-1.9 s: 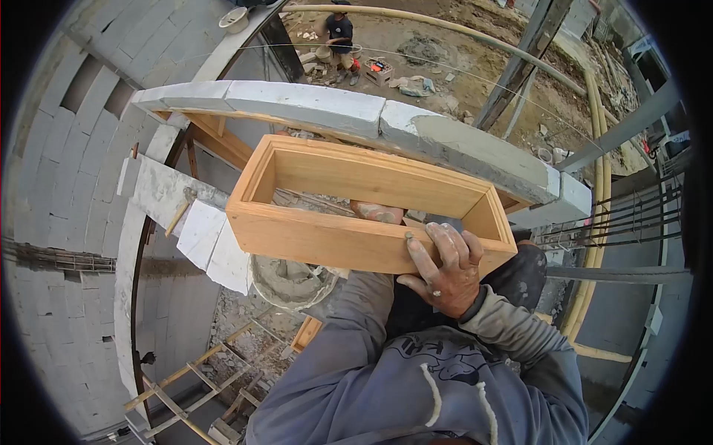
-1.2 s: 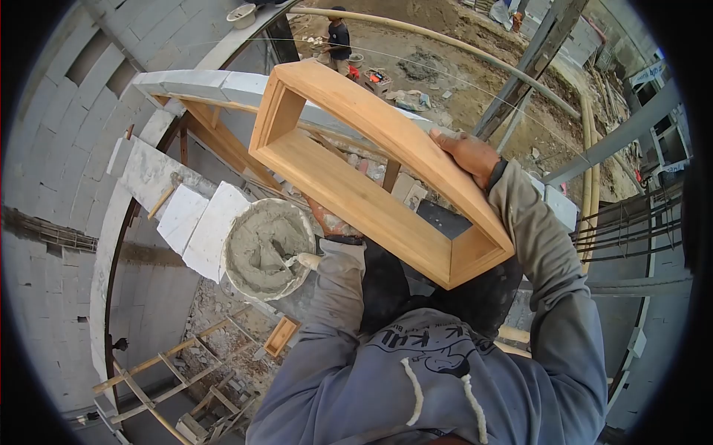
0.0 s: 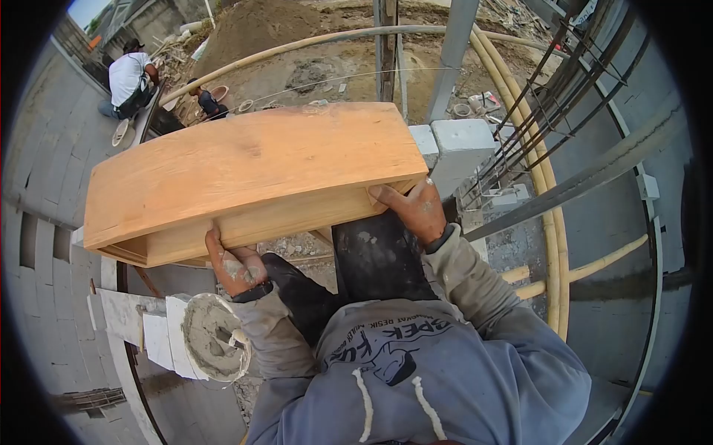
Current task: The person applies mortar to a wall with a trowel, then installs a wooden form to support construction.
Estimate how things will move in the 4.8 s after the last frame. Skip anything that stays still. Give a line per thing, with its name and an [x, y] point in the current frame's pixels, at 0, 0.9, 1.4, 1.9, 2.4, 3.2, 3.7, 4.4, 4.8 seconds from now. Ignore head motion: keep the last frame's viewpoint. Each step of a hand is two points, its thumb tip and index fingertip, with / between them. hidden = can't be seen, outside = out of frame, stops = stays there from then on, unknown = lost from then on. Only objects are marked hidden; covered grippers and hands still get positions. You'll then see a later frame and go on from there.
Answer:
rectangular wooden frame: [256, 184] [330, 129] [331, 122] [327, 129] [332, 128] [329, 127] [324, 130] [316, 133] [323, 129]
left hand: [209, 226]/[217, 215] [251, 157]/[241, 160] [253, 155]/[240, 158] [258, 160]/[244, 163] [259, 160]/[243, 166] [256, 164]/[241, 169] stops
right hand: [375, 193]/[389, 178] [418, 126]/[421, 120] [410, 121]/[414, 112] [406, 125]/[410, 118] [404, 135]/[412, 130] stops

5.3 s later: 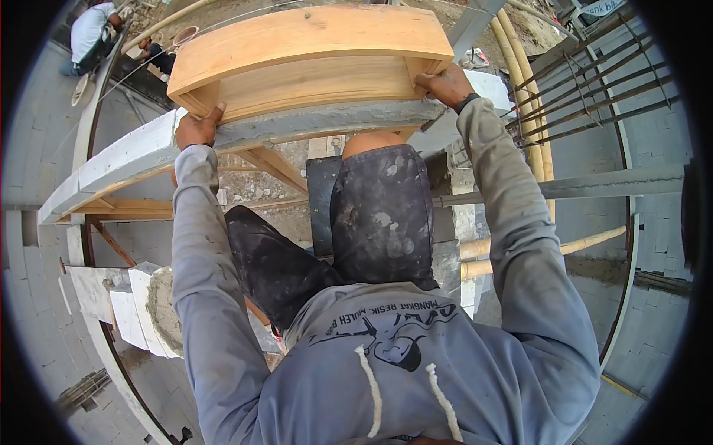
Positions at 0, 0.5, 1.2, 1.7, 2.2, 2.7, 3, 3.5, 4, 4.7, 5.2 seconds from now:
rectangular wooden frame: [312, 63] [311, 64] [301, 66] [299, 69] [300, 66] [303, 75] [303, 78] [300, 86] [310, 77] [304, 78] [319, 64]
left hand: [223, 106]/[202, 117] [224, 107]/[201, 119] [221, 110]/[203, 123] [219, 112]/[204, 122] [218, 113]/[207, 119] [213, 125]/[208, 113] [218, 121]/[209, 111] [221, 113]/[206, 117] [217, 107]/[198, 114] stops
right hand: [418, 77]/[420, 71] [418, 77]/[420, 73] [417, 77]/[420, 71] [416, 76]/[420, 70] [418, 80]/[428, 88] [438, 108]/[443, 111] [430, 98]/[437, 99] [414, 77]/[428, 88] [412, 83]/[432, 95] [405, 94]/[421, 98] [425, 88]/[437, 95]

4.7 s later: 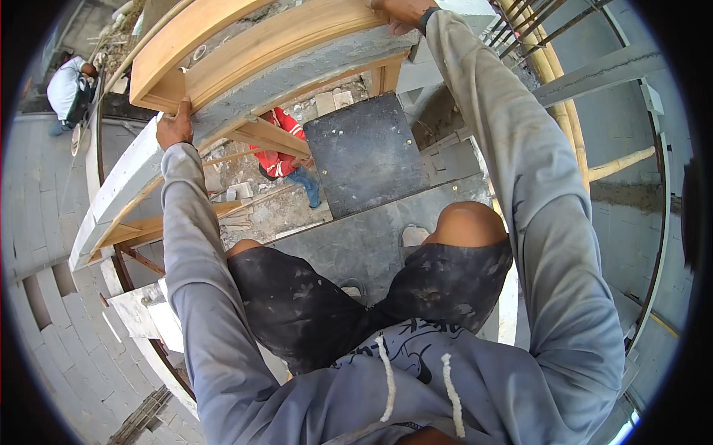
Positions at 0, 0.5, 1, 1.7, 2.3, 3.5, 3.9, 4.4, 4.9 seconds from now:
rectangular wooden frame: [254, 39] [265, 21] [257, 32] [260, 33] [249, 33] [255, 37] stops
right hand: [357, 14]/[383, 17] [377, 1]/[398, 8] [402, 17]/[401, 24] [384, 17]/[390, 25] [369, 15]/[390, 24] [375, 17]/[388, 22] stops

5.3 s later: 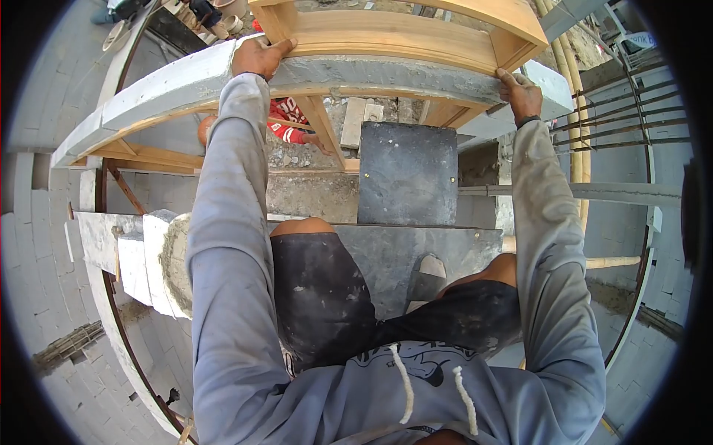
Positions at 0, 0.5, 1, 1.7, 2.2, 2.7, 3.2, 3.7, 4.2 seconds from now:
left hand: [293, 43]/[270, 53] [293, 41]/[276, 44] [293, 42]/[278, 42] [293, 41]/[277, 41] [294, 40]/[280, 40] [294, 41]/[279, 42] stops
right hand: [500, 70]/[501, 77] [502, 71]/[502, 79] [502, 73]/[503, 81] [582, 40]/[582, 38] [570, 12]/[569, 11] [566, 14]/[569, 16] [564, 8]/[566, 12] [552, 17]/[554, 23] [560, 51]/[559, 51]

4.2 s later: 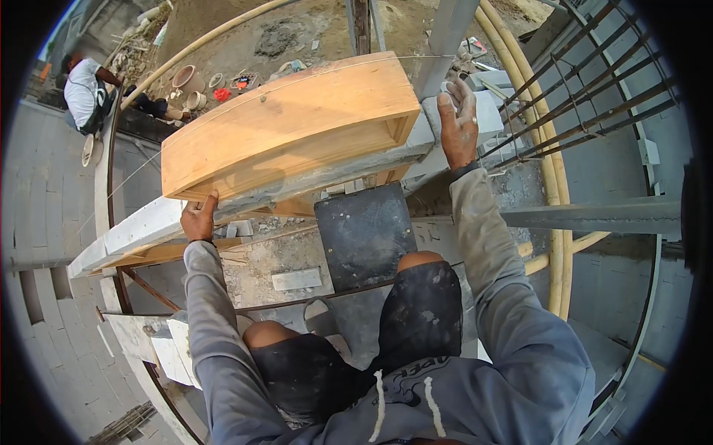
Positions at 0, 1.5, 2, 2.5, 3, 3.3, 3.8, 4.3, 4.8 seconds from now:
rectangular wooden frame: [292, 127] [287, 134] [286, 137] [284, 141] [282, 143] [283, 144] [282, 144] [290, 141] [277, 143]
left hand: [213, 192]/[208, 195] [214, 192]/[203, 202] [215, 192]/[204, 206] [216, 196]/[204, 200] [214, 199]/[206, 210] [215, 200]/[208, 208] [216, 198]/[208, 208] [216, 198]/[205, 204] [159, 205]/[168, 196]
right hand: [443, 96]/[453, 84] [385, 136]/[404, 140] [389, 135]/[405, 138] [388, 142]/[403, 138] [389, 141]/[404, 138] [388, 146]/[404, 139] [390, 142]/[406, 138] [392, 142]/[408, 142] [390, 143]/[405, 137]

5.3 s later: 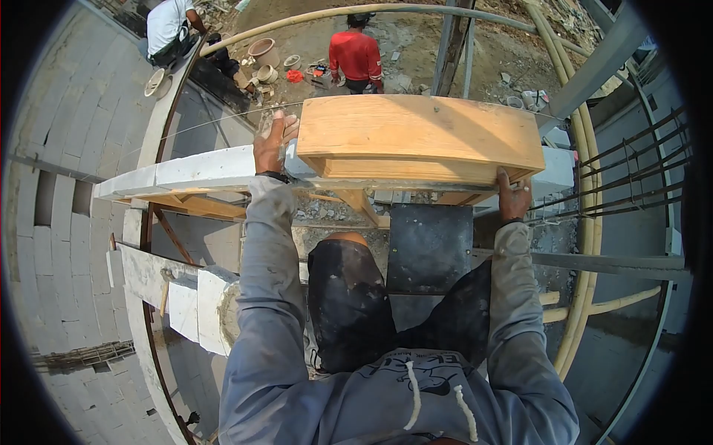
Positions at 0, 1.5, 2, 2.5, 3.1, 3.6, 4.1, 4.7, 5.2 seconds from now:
thin white guide string: [420, 96] [464, 110] [499, 108] [455, 104] [483, 102] [478, 103] [476, 102] [467, 98] [473, 102]
left hand: [277, 114]/[289, 118] [484, 85]/[470, 74] [562, 119]/[559, 107] [578, 130]/[568, 120] [548, 100]/[538, 90] [529, 79]/[519, 76] [529, 91]/[518, 84] [519, 87]/[507, 80] [518, 88]/[508, 83]
right hand: [502, 170]/[511, 170] [564, 123]/[560, 122] [565, 128]/[565, 129] [558, 125]/[557, 124] [555, 119]/[546, 121] [552, 119]/[550, 122] [549, 117]/[547, 124] [552, 111]/[558, 102] [552, 109]/[555, 104]

